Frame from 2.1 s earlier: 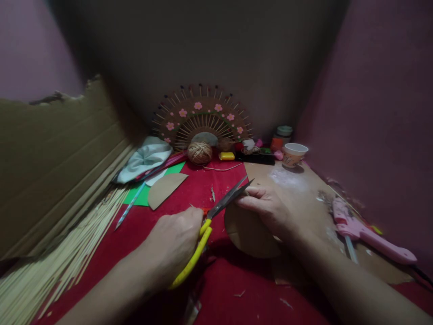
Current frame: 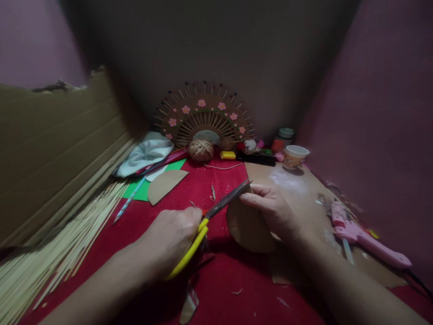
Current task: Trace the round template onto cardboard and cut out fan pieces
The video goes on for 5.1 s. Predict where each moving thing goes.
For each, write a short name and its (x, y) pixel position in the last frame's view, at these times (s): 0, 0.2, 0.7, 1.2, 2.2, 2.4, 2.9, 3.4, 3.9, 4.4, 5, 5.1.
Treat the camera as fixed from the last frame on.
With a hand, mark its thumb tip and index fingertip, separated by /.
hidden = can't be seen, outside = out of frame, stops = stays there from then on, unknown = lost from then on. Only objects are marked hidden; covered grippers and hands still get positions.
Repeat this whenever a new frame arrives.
yellow and red handled scissors: (206, 218) (206, 218) (200, 200) (207, 213) (206, 216) (206, 216) (204, 205) (206, 213) (208, 215) stops
left hand: (204, 231)/(194, 232) (202, 230)/(193, 233) (197, 215)/(191, 220) (206, 224)/(196, 229) (203, 226)/(195, 231) (202, 225)/(195, 230) (201, 217)/(193, 221) (204, 225)/(195, 228) (207, 234)/(197, 231) (206, 226)/(195, 231) stops
right hand: (241, 197)/(239, 203) (241, 197)/(239, 203) (244, 191)/(245, 198) (244, 189)/(244, 195) (241, 192)/(241, 197) (241, 191)/(240, 195) (242, 192)/(241, 196) (239, 196)/(239, 200) stops

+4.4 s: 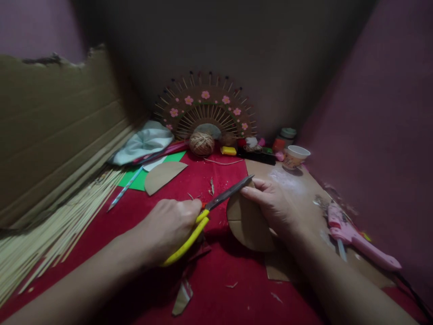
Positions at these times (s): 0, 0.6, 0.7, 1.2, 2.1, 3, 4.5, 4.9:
yellow and red handled scissors: (206, 209) (206, 209) (206, 210) (203, 185) (207, 193) (208, 205) (206, 203) (201, 196)
cardboard semicircle with printed back: (247, 218) (248, 218) (248, 219) (243, 217) (234, 224) (246, 203) stops
left hand: (203, 220)/(192, 224) (199, 220)/(192, 224) (200, 219)/(192, 224) (219, 209)/(211, 209) (214, 209)/(206, 217) (207, 216)/(198, 217) (202, 214)/(191, 217) (199, 211)/(191, 216)
right hand: (241, 191)/(240, 193) (240, 192)/(240, 195) (240, 192)/(240, 195) (243, 185)/(242, 190) (230, 201)/(228, 198) (248, 182)/(247, 176) (248, 183)/(250, 181) (249, 182)/(247, 177)

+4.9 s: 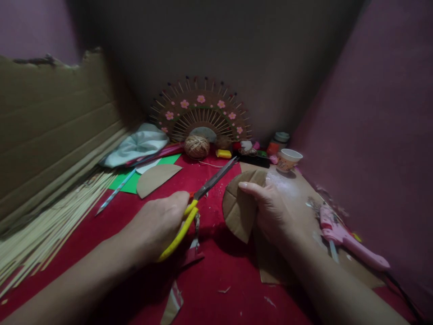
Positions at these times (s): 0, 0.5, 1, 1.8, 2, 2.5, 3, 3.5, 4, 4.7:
yellow and red handled scissors: (196, 199) (201, 204) (201, 207) (199, 204) (198, 201) (201, 207) (199, 210) (197, 201) (201, 206) (202, 206)
cardboard semicircle with printed back: (242, 204) (242, 207) (241, 209) (243, 209) (242, 209) (241, 213) stops
left hand: (192, 213)/(184, 218) (198, 216)/(189, 219) (197, 218)/(189, 222) (193, 217)/(185, 221) (197, 215)/(186, 218) (198, 219)/(189, 223) (194, 223)/(187, 226) (194, 213)/(186, 218) (200, 219)/(190, 220) (200, 219)/(189, 220)
right hand: (242, 184)/(241, 179) (242, 187)/(242, 181) (239, 190)/(238, 183) (238, 191)/(241, 188) (239, 192)/(241, 188) (238, 199)/(236, 190) (235, 200)/(234, 195) (236, 199)/(237, 194) (237, 200)/(237, 192) (234, 203)/(234, 195)

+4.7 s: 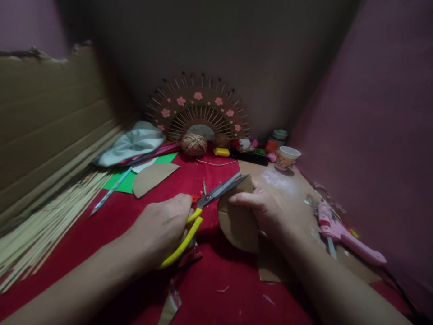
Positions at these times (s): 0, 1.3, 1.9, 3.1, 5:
yellow and red handled scissors: (200, 205) (199, 208) (197, 205) (196, 209) (192, 187)
left hand: (197, 219)/(186, 220) (195, 221)/(185, 225) (195, 217)/(184, 220) (189, 219)/(181, 223) (203, 204)/(198, 211)

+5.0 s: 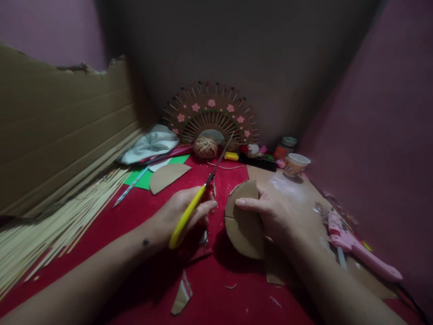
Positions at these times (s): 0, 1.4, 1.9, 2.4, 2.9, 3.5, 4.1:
yellow and red handled scissors: (206, 186) (185, 182) (199, 181) (211, 193) (210, 193) (210, 195) (212, 199)
cardboard semicircle with printed back: (244, 219) (216, 206) (247, 175) (265, 167) (265, 169) (262, 170) (263, 177)
left hand: (215, 203)/(210, 209) (213, 197)/(217, 197) (205, 197)/(205, 196) (206, 205)/(202, 204) (206, 207)/(201, 207) (200, 208)/(198, 208) (207, 234)/(202, 216)
right hand: (238, 204)/(237, 195) (237, 204)/(227, 185) (248, 182)/(250, 179) (265, 170)/(268, 175) (263, 175)/(264, 171) (259, 174)/(262, 176) (250, 179)/(253, 171)

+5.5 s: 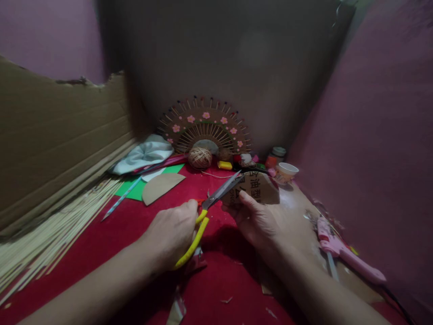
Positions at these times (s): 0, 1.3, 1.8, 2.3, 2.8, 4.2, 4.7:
cardboard semicircle with printed back: (252, 188) (251, 191) (251, 192) (246, 194) stops

